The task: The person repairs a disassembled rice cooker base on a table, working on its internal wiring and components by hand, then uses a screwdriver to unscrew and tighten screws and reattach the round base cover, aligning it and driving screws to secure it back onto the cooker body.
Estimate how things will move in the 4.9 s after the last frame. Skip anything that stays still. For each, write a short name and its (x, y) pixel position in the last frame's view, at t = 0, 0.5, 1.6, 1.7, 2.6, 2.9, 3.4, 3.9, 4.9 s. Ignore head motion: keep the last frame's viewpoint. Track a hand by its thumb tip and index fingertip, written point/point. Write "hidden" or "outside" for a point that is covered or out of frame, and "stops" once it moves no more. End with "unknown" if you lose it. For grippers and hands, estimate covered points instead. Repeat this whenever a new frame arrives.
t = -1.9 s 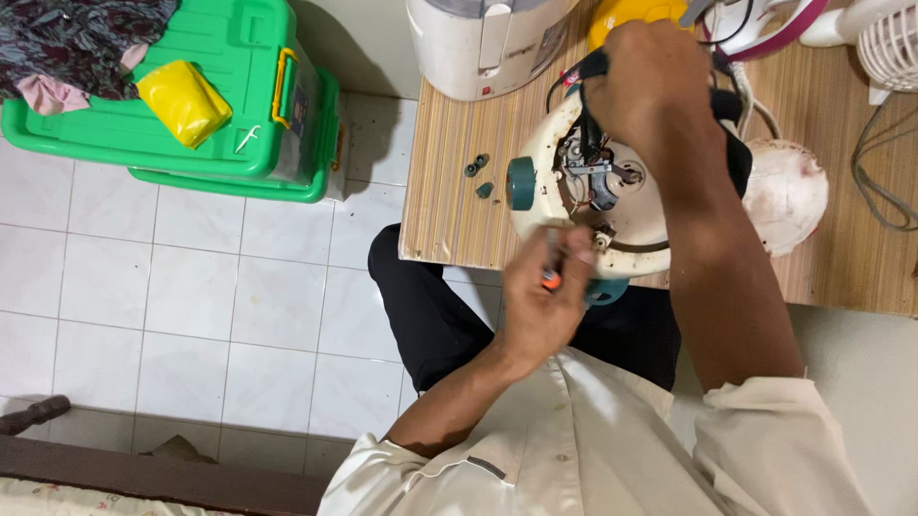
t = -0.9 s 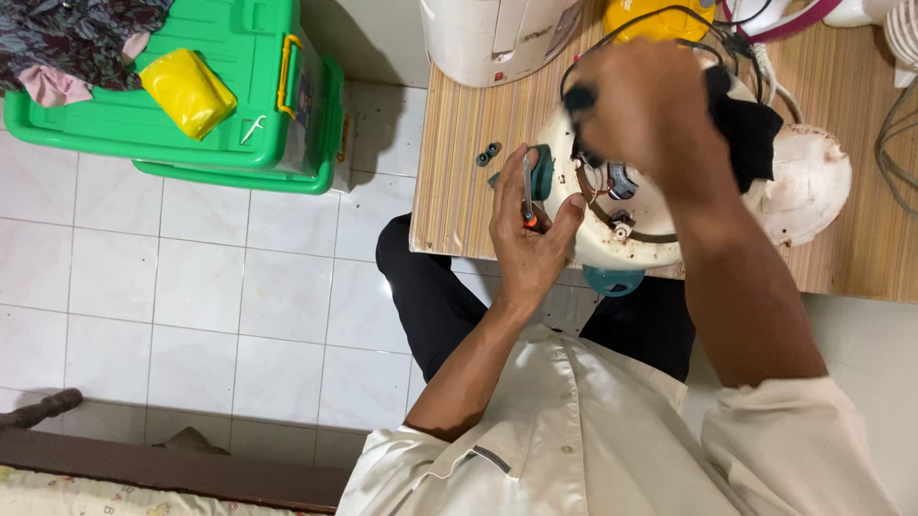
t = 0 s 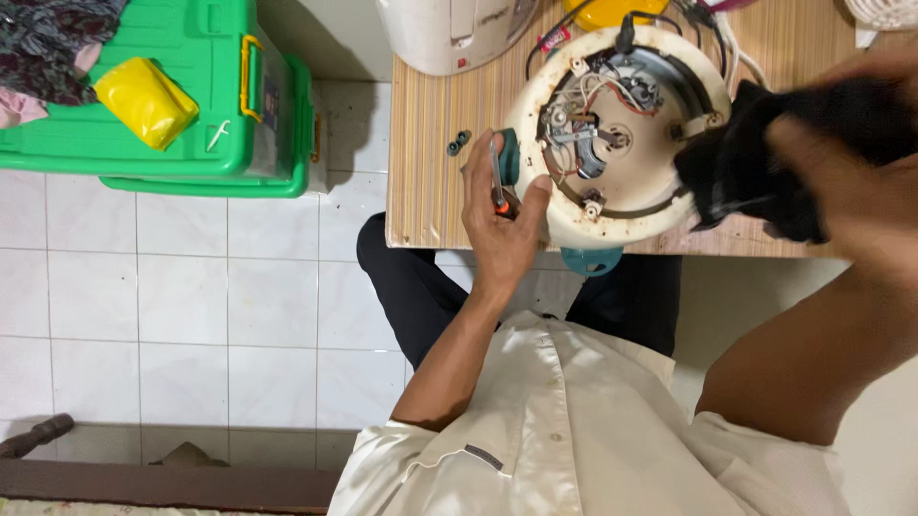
cream rice cooker body: (620, 136) (643, 148) (640, 150) (641, 149) (636, 136) (635, 143) (636, 147) (642, 141) (652, 143)
black cloth: (775, 158) (823, 222) (647, 244) (631, 224) (595, 204) (635, 220) (722, 195) (715, 211) (677, 232)
orange and black screwdriver: (501, 193) (515, 201) (515, 195) (507, 179) (506, 178) (503, 178) (505, 176) (507, 176) (517, 164)
left hand: (543, 179)/(494, 134) (557, 190)/(515, 147) (541, 177)/(507, 136) (528, 171)/(505, 135) (520, 170)/(507, 134) (523, 170)/(504, 134) (526, 171)/(505, 136) (531, 160)/(515, 135) (561, 154)/(533, 141)
right hand: (762, 139)/(795, 113) (819, 202)/(854, 177) (617, 245)/(619, 226) (580, 209)/(589, 198) (547, 209)/(552, 190) (603, 260)/(597, 221) (687, 222)/(712, 203) (687, 215)/(703, 199) (666, 241)/(677, 223)

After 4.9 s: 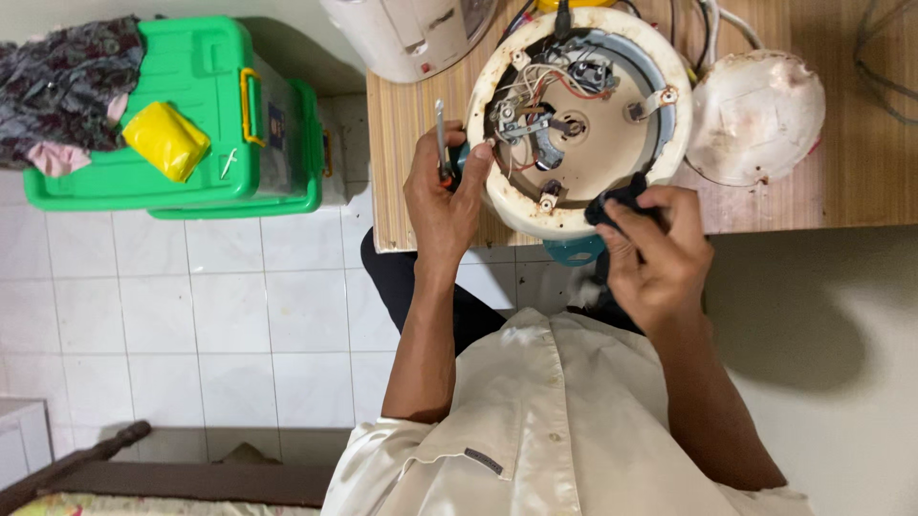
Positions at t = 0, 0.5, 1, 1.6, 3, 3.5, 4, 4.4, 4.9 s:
cream rice cooker body: (579, 122) (579, 118) (582, 95) (581, 93) (568, 100) (565, 107) (576, 113) (584, 116) (584, 117)
black cloth: (624, 212) (692, 178) outside (738, 84) (463, 70) (575, 63) (753, 52) (683, 158) (687, 155)
orange and black screwdriver: (445, 161) (442, 153) (447, 126) (441, 126) (424, 150) (419, 157) (432, 162) (440, 165) (449, 160)
left hand: (485, 146)/(461, 136) (484, 137)/(466, 132) (491, 105)/(471, 103) (486, 106)/(467, 101) (438, 129)/(436, 105) (435, 138)/(432, 119) (454, 142)/(449, 131) (465, 147)/(459, 136) (474, 144)/(467, 133)
right hand: (617, 223)/(620, 203) (676, 173)/(694, 157) outside (684, 35)/(703, 17) (449, 106)/(451, 105) (456, 117)/(452, 111) (716, 57)/(718, 25) (656, 166)/(666, 155) (685, 150)/(696, 132)

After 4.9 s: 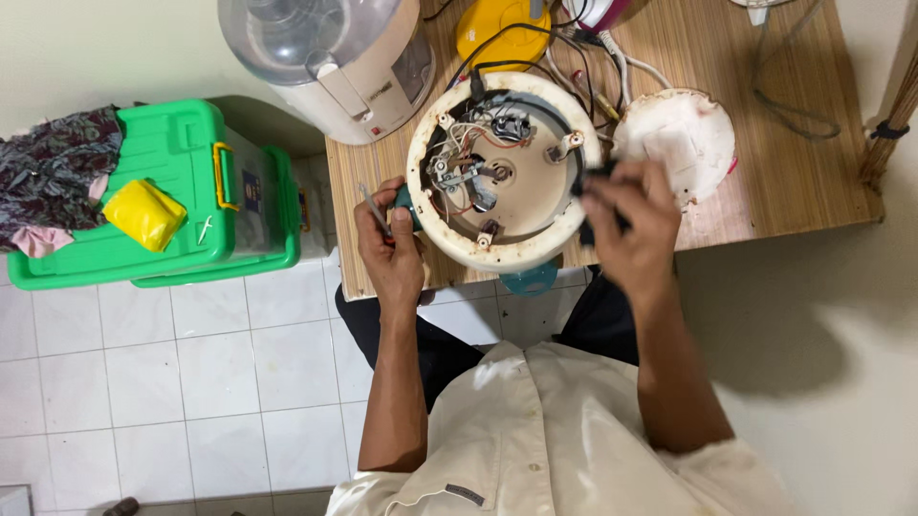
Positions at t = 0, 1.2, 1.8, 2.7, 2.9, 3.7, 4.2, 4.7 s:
black cloth: (600, 198) (695, 106) stops
orange and black screwdriver: (380, 222) (540, 315) (548, 308) (545, 277) (554, 285) (521, 320) (570, 297) (585, 296)
small green rubber foot: hidden (379, 239) (391, 226) (487, 325) (490, 324) (483, 329) (487, 349) (511, 342)
left hand: (400, 207)/(395, 196) (455, 334)/(473, 295) (401, 227)/(389, 218) (486, 330)/(477, 316) (481, 323)/(478, 315) (481, 316)/(483, 313) (483, 337)/(491, 332) (501, 333)/(509, 322)
right hand: (585, 197)/(591, 181) (537, 335)/(537, 312) (520, 335)/(532, 324) (509, 316)/(505, 304) (505, 319)/(506, 300) (488, 341)/(496, 313) (533, 314)/(537, 316) (569, 315)/(577, 296)

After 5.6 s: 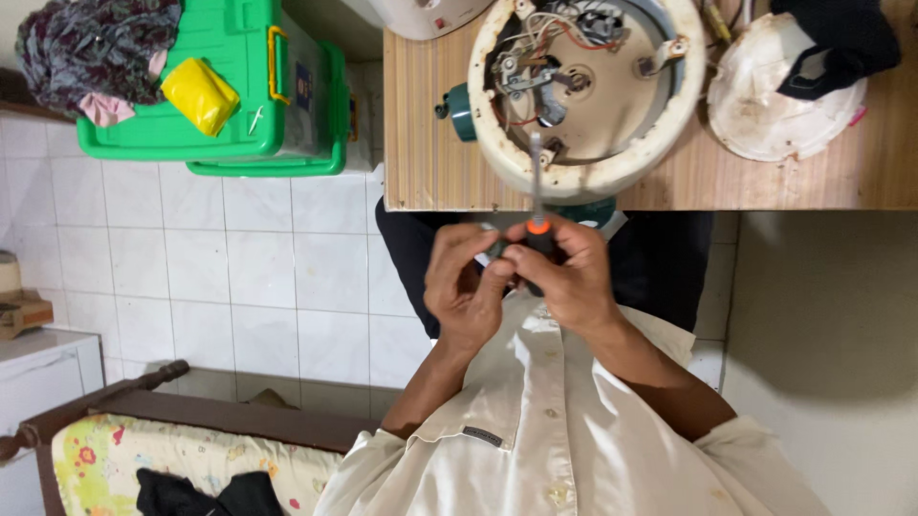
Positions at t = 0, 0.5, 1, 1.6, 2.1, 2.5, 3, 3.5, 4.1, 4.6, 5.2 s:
orange and black screwdriver: (538, 224) (424, 162) (406, 135) (398, 156) (411, 174) (425, 174) (443, 176) (407, 151) (420, 188) (567, 245) (596, 251)
small green rubber foot: (498, 249) (391, 182) (370, 157) (370, 173) (373, 171) (376, 170) (375, 184) (380, 202) (391, 334) (486, 351) (542, 230)
left hand: (507, 262)/(490, 238) (376, 179)/(386, 179) (357, 147)/(363, 150) (354, 165)/(361, 166) (399, 170)/(387, 151) (364, 161)/(367, 166) (368, 183)/(363, 178) (364, 201)/(384, 189) (374, 341)/(389, 318) (461, 340)/(469, 338) (523, 227)/(531, 223)
right hand: (515, 248)/(511, 237) (417, 184)/(428, 183) (409, 151)/(415, 137) (403, 168)/(406, 154) (408, 185)/(414, 172) (417, 190)/(427, 175) (435, 193)/(449, 187) (422, 162)/(421, 156) (414, 194)/(421, 191) (523, 237)/(524, 233) (549, 244)/(555, 235)

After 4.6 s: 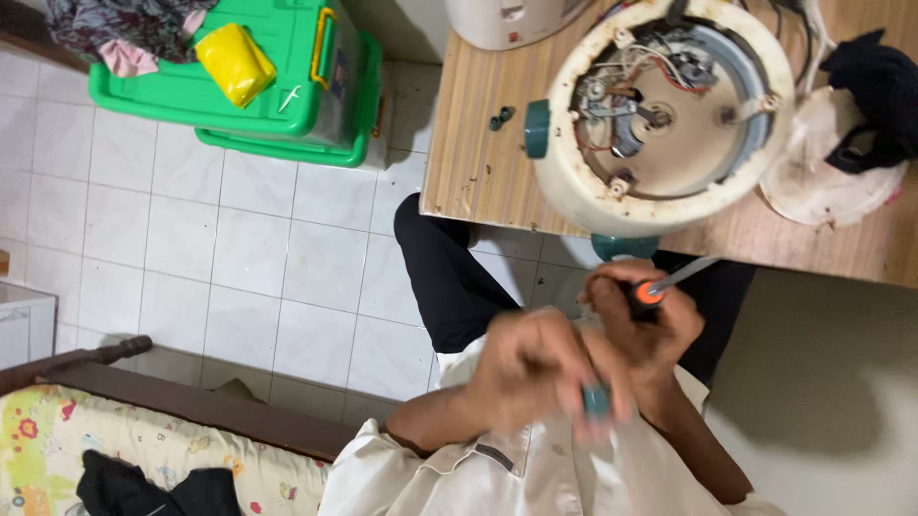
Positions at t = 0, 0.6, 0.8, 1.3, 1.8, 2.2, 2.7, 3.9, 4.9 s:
orange and black screwdriver: (651, 291) (693, 305) (688, 292) (703, 277) (690, 270) (677, 276) (669, 249) (647, 330) (623, 318)
small green rubber foot: (595, 400) (631, 273) (628, 272) (622, 272) (618, 275) (621, 282) (618, 274) (571, 249) (561, 243)
left hand: (569, 384)/(573, 383) (608, 266)/(614, 262) (609, 268)/(621, 255) (602, 265)/(623, 260) (596, 273)/(619, 264) (603, 275)/(617, 259) (602, 274)/(617, 259) (557, 250)/(569, 230) (552, 245)/(558, 223)
right hand: (603, 276)/(604, 271) (641, 289)/(651, 281) (640, 284)/(649, 280) (648, 288)/(655, 281) (645, 279)/(650, 277) (643, 275)/(649, 272) (639, 274)/(652, 254) (652, 363)/(648, 305) (625, 346)/(621, 295)

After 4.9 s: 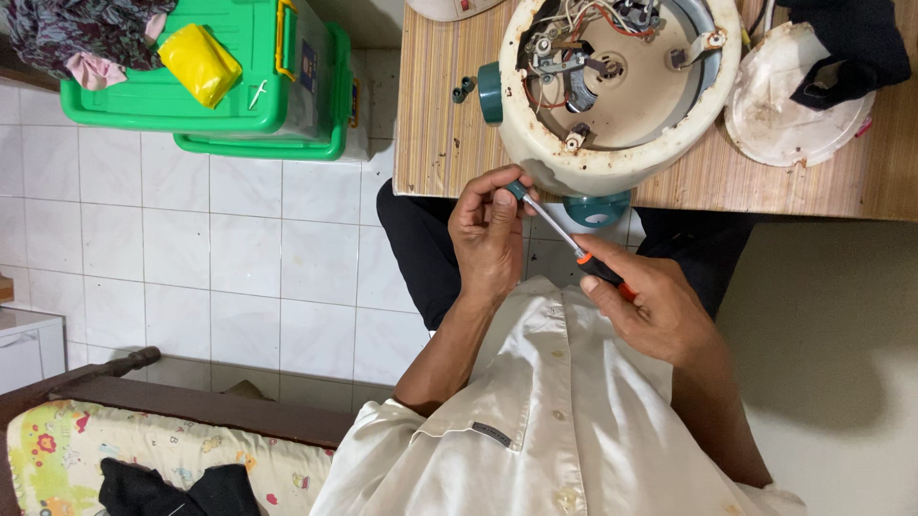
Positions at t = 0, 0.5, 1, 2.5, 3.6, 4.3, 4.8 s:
orange and black screwdriver: (584, 258) (588, 258) (586, 255) (646, 238) outside outside outside
small green rubber foot: (516, 191) (537, 214) (557, 239) (553, 210) (805, 133) (782, 178) (701, 233)
round white base cover: (799, 95) (799, 95) (799, 95) (799, 95) (840, 81) (826, 152) (908, 177)
left hand: (507, 192)/(512, 171) (537, 230)/(520, 193) (564, 261)/(553, 221) (540, 204)/(543, 200) (810, 102)/(797, 117) (773, 159)/(775, 170) (691, 208)/(697, 218)
right hand: (587, 285)/(580, 236) (586, 278)/(585, 250) (578, 272)/(578, 244) (611, 262)/(624, 226) (906, 84)/outside (874, 187)/(907, 165) outside

